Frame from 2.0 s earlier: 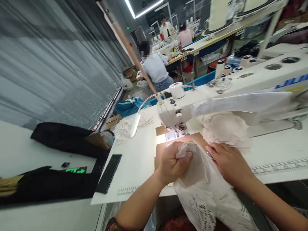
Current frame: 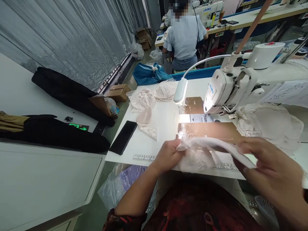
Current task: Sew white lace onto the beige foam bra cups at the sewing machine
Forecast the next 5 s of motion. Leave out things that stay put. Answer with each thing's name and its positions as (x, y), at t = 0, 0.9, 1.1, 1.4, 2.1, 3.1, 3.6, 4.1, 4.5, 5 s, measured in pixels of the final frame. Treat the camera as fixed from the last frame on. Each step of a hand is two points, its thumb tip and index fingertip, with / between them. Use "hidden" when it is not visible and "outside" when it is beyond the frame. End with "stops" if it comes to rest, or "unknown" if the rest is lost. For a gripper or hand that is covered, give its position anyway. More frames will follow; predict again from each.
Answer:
beige foam bra cup with white lace: (212, 153) (205, 161) (201, 156) (206, 148) (200, 150) (199, 159) (198, 162) (203, 160) (202, 158) (188, 121)
left hand: (190, 153)/(193, 156) (188, 141)/(194, 147) (186, 139)/(193, 146) (191, 145)/(201, 141) (195, 158)/(198, 140) (200, 164)/(200, 153) (199, 151)/(199, 153) (205, 152)/(203, 153) (207, 143)/(198, 147) (200, 126)/(199, 130)
right hand: (231, 156)/(234, 154) (219, 146)/(209, 154) (210, 153)/(208, 157) (213, 147)/(211, 152) (212, 146)/(209, 151) (202, 155)/(205, 162) (200, 148)/(207, 157) (205, 146)/(209, 154) (205, 140)/(208, 148) (219, 127)/(215, 130)

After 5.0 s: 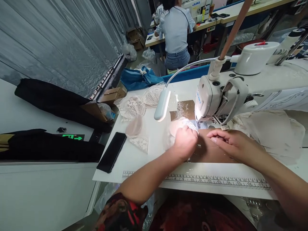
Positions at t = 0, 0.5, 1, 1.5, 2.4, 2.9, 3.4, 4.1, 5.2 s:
beige foam bra cup with white lace: (180, 130) (190, 145) (187, 134) (186, 130) (166, 140) (172, 138) (139, 134) stops
beige foam bra cup with white lace: (137, 132) (137, 132) (137, 132) (137, 132) (135, 137) (193, 162) (231, 171) (198, 174) (198, 181)
left hand: (193, 136)/(192, 140) (199, 139)/(201, 137) (196, 132)/(199, 129) (193, 130)/(196, 124) (129, 139)/(132, 140) (171, 147)/(176, 141) (182, 179)/(181, 145) (188, 205)/(204, 179) (191, 193)/(185, 152)
right hand: (212, 139)/(208, 141) (210, 142)/(202, 142) (208, 137)/(198, 132) (208, 137)/(197, 131) (197, 150)/(192, 141) (201, 162)/(191, 144) (222, 185)/(218, 173) (206, 175)/(206, 177) (195, 180)/(199, 185)

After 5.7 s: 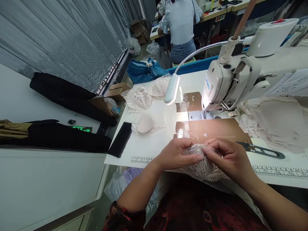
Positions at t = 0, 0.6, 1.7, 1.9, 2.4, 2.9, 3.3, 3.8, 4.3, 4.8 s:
beige foam bra cup with white lace: (202, 164) (200, 149) (193, 122) (193, 120) (191, 119) (198, 147) (197, 147) (196, 140) (200, 143) (194, 134)
left hand: (204, 160)/(203, 153) (181, 128)/(181, 131) (205, 124)/(205, 121) (204, 122)/(205, 119) (200, 119)/(202, 114) (200, 136)/(208, 131) (203, 132)/(197, 130) (188, 116)/(188, 115) (202, 132)/(204, 122) (195, 124)/(204, 118)
right hand: (204, 149)/(208, 156) (215, 134)/(213, 137) (216, 127)/(205, 124) (215, 126)/(204, 122) (217, 127)/(204, 124) (213, 131)/(203, 131) (214, 133)/(207, 134) (215, 131)/(210, 134) (216, 128)/(207, 127) (215, 125)/(206, 124)

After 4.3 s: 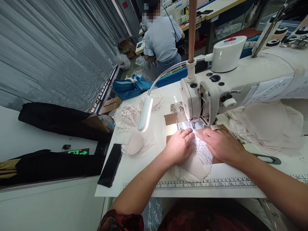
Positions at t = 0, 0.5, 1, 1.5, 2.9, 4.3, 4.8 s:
beige foam bra cup with white lace: (193, 158) (186, 149) (187, 146) (188, 146) (185, 140) (178, 128) (178, 129)
left hand: (193, 145)/(194, 133) (186, 137)/(193, 129) (191, 142)/(189, 146) (189, 148)/(195, 145) (190, 145)/(196, 137) (184, 133)/(191, 127) (184, 133)/(187, 127)
right hand: (207, 139)/(198, 138) (205, 136)/(197, 135) (210, 137)/(202, 137) (215, 150)/(204, 152) (212, 145)/(204, 148) (205, 137)/(192, 132) (204, 134)/(194, 132)

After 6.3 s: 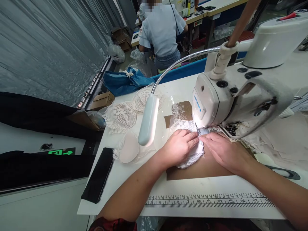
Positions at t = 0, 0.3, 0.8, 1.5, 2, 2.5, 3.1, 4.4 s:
beige foam bra cup with white lace: (187, 145) (186, 141) (182, 137) (183, 134) (184, 135) (183, 133) stops
left hand: (195, 147)/(200, 140) (196, 146)/(200, 139) (195, 141)/(196, 133) (194, 149)/(199, 143) (195, 150)/(201, 143) (198, 149)/(200, 140) (195, 146)/(196, 148) (197, 146)/(192, 147)
right hand: (211, 143)/(198, 139) (212, 144)/(199, 139) (210, 142)/(197, 137) (213, 145)/(199, 143) (214, 149)/(201, 146) (213, 141)/(202, 138) (203, 145)/(199, 142) (208, 153)/(201, 152)

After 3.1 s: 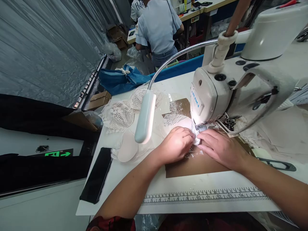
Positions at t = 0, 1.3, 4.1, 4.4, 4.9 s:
beige foam bra cup with white lace: (128, 147) (128, 147) (128, 147) (132, 154) (210, 185)
beige foam bra cup with white lace: (180, 130) (182, 129) (165, 118) stops
left hand: (194, 143)/(195, 145) (196, 143)/(191, 144) (163, 141)/(150, 123) (121, 170)/(128, 163) (188, 166)/(197, 157)
right hand: (201, 142)/(198, 139) (206, 150)/(199, 149) unknown

